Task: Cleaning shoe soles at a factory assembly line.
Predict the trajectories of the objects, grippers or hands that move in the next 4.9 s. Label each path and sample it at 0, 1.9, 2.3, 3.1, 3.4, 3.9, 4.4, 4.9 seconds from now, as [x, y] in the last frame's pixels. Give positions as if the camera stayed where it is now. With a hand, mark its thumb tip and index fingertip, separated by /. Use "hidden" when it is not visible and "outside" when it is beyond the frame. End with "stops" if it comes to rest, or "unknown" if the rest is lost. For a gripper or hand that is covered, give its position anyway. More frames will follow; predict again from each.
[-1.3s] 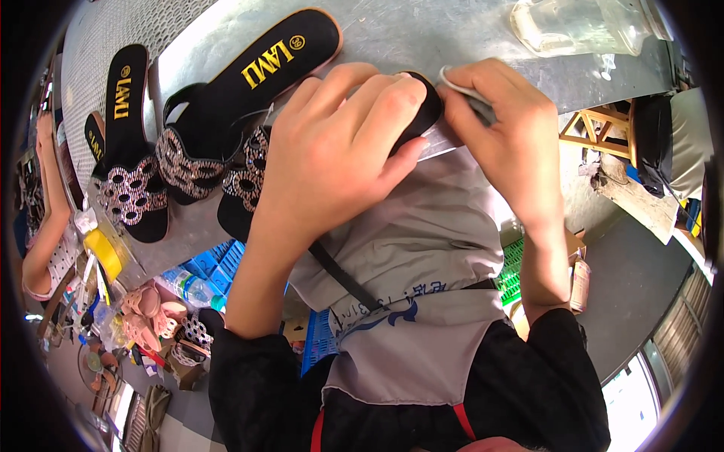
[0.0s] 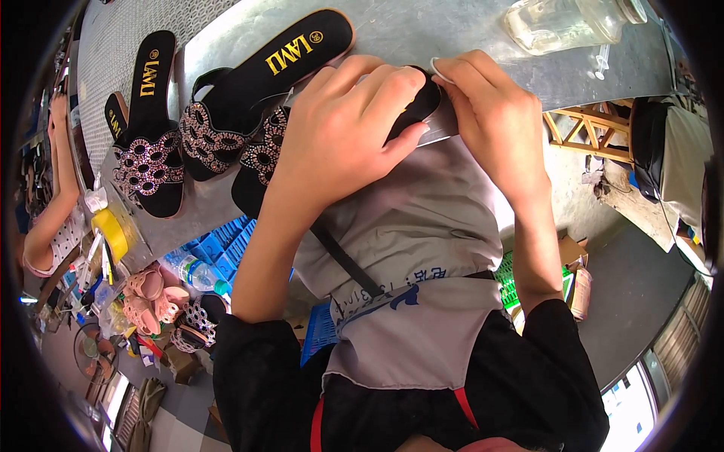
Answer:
grey-white cleaning cloth: [443, 75] [444, 94] [443, 107] [439, 75] [455, 151] [477, 88] [474, 80] [441, 79]
left hand: [413, 122]/[420, 79] [409, 125]/[418, 78] [408, 122]/[416, 77] [408, 116]/[413, 74] [408, 117]/[407, 74] [411, 116]/[411, 63] [410, 115]/[413, 67] [414, 112]/[412, 71]
right hand: [451, 84]/[442, 70] [467, 151]/[444, 106] [461, 148]/[437, 105] [462, 119]/[435, 72] [479, 172]/[452, 136] [450, 94]/[468, 47] [453, 84]/[459, 48] [449, 91]/[438, 64]

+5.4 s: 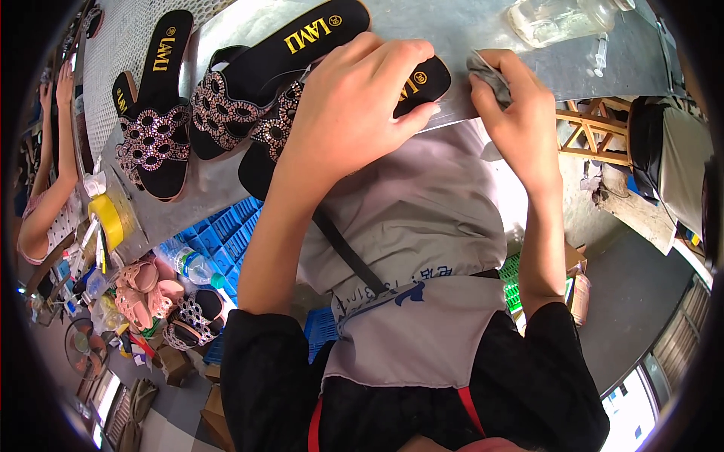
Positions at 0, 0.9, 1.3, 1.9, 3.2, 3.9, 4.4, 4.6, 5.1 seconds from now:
grey-white cleaning cloth: [490, 81] [454, 67] [457, 83] [456, 66] [413, 80] [475, 141] [416, 167] stops
left hand: [422, 101]/[424, 59] [425, 104]/[434, 62] [424, 97]/[434, 55] [421, 104]/[435, 64] [392, 116]/[405, 68] [407, 105]/[429, 70] [414, 103]/[426, 79] [410, 102]/[425, 78] [403, 107]/[422, 79]
right hand: [479, 81]/[483, 60] [467, 120]/[456, 70] [479, 137]/[456, 92] [471, 120]/[450, 67] [428, 129]/[422, 92] [501, 179]/[475, 142] [449, 188]/[416, 165] stops

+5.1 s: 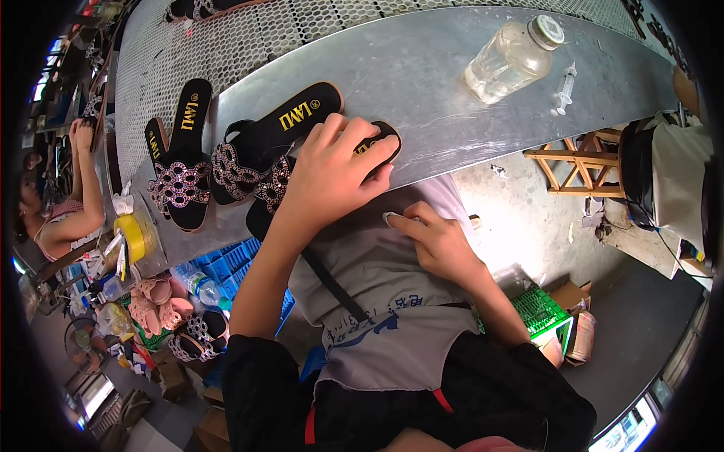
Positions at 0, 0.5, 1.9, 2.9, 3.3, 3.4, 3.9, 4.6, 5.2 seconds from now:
black rhinestone sandal: [271, 138] [271, 138] [271, 138] [271, 138] [271, 138] [271, 138] [276, 134] [274, 138] [248, 148]
grey-white cleaning cloth: [391, 218] [398, 215] [392, 211] [406, 210] [404, 205] [400, 207] [345, 79] [397, 95] [393, 124]
left hand: [377, 168]/[390, 145] [375, 167]/[389, 144] [384, 165]/[393, 144] [262, 218]/[256, 217] [275, 238]/[275, 246] [260, 233]/[260, 233] [325, 125]/[304, 73] [305, 110]/[275, 63] [276, 163]/[234, 127]
right hand: [422, 235]/[391, 217] [425, 234]/[396, 216] [419, 234]/[392, 212] [397, 216]/[393, 191] [401, 210]/[393, 196] [400, 213]/[392, 199] [374, 113]/[347, 86] [410, 80]/[387, 55] [375, 162]/[374, 123]

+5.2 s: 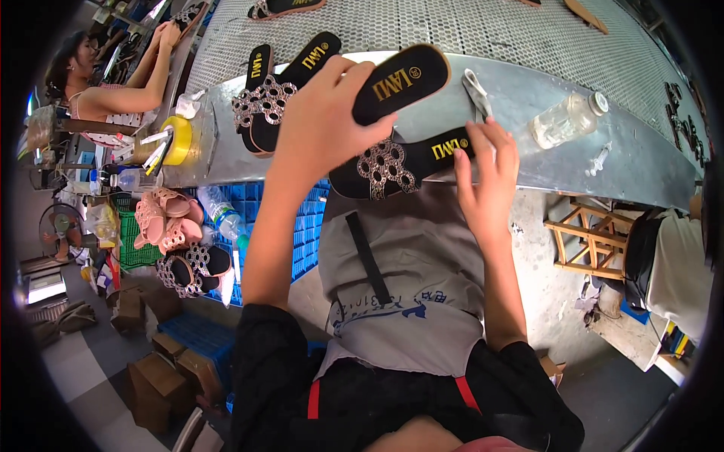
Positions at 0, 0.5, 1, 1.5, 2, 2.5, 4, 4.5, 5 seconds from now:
black rhinestone sandal: [407, 162] [370, 209] [370, 209] [370, 209] [405, 278] [419, 271] [425, 294] [423, 289] [403, 288]
black rhinestone sandal: [360, 102] [416, 268] [386, 258] [400, 258] [453, 236] [451, 221] [456, 227] [452, 229] [432, 229]
left hand: [390, 119]/[376, 74] [414, 272]/[424, 232] [377, 239]/[377, 228] [377, 242]/[379, 231] [408, 206]/[416, 209] [421, 210]/[421, 200] [428, 238]/[431, 226] [420, 236]/[423, 224] [385, 213]/[390, 213]
right hand: [460, 155]/[472, 124] [451, 260]/[451, 246] [409, 224]/[402, 219] [419, 223]/[415, 224] [497, 211]/[491, 213] [486, 209]/[493, 203] [467, 221]/[495, 208] [464, 217]/[489, 209] [454, 205]/[469, 204]

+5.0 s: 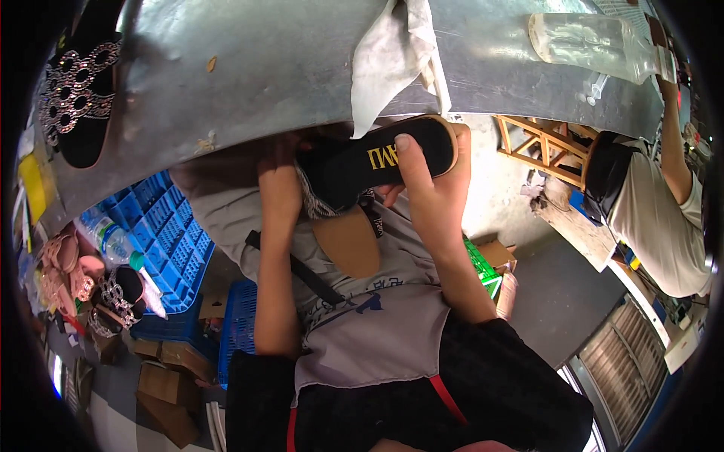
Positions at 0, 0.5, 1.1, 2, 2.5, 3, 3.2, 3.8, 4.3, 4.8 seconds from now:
black rhinestone sandal: [362, 167] [352, 199] [333, 205] [401, 226] [378, 223] [353, 221] [349, 223] [328, 200] [362, 246] [389, 255]
left hand: [289, 146]/[296, 140] [268, 240]/[272, 201] [243, 230]/[235, 195] [374, 275]/[369, 244] [344, 272]/[337, 247] [307, 259]/[309, 232] [300, 254]/[306, 227] [293, 215]/[308, 189] [278, 252]/[306, 233] [369, 230]/[390, 198]
right hand: [396, 138]/[417, 128] [420, 129]/[408, 130] [415, 140]/[410, 151] [412, 133]/[406, 132] [426, 139]/[395, 145] [435, 145]/[392, 150] [443, 147]/[379, 154] [419, 131]/[386, 126] [443, 216]/[425, 167] [488, 222]/[462, 199]

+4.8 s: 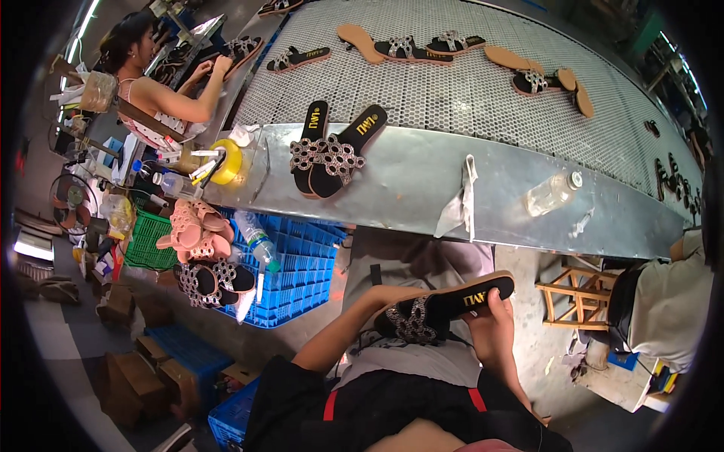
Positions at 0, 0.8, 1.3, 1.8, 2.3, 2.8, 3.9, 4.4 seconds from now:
black rhinestone sandal: [443, 307] [435, 240] hidden hidden hidden hidden hidden hidden
left hand: [433, 309]/[449, 301] [377, 230]/[415, 237] [285, 322]/[307, 316] [248, 450]/[252, 444] [247, 446]/[244, 450] [260, 444]/outside [209, 436]/[206, 438] [311, 318]/[315, 314]
right hand: [496, 290]/[485, 283] [503, 240]/[486, 225] [473, 101]/[463, 96] [443, 72]/[434, 86] [364, 81]/[371, 95] [359, 109]/[353, 109] [386, 170]/[381, 170] [488, 216]/[486, 208]

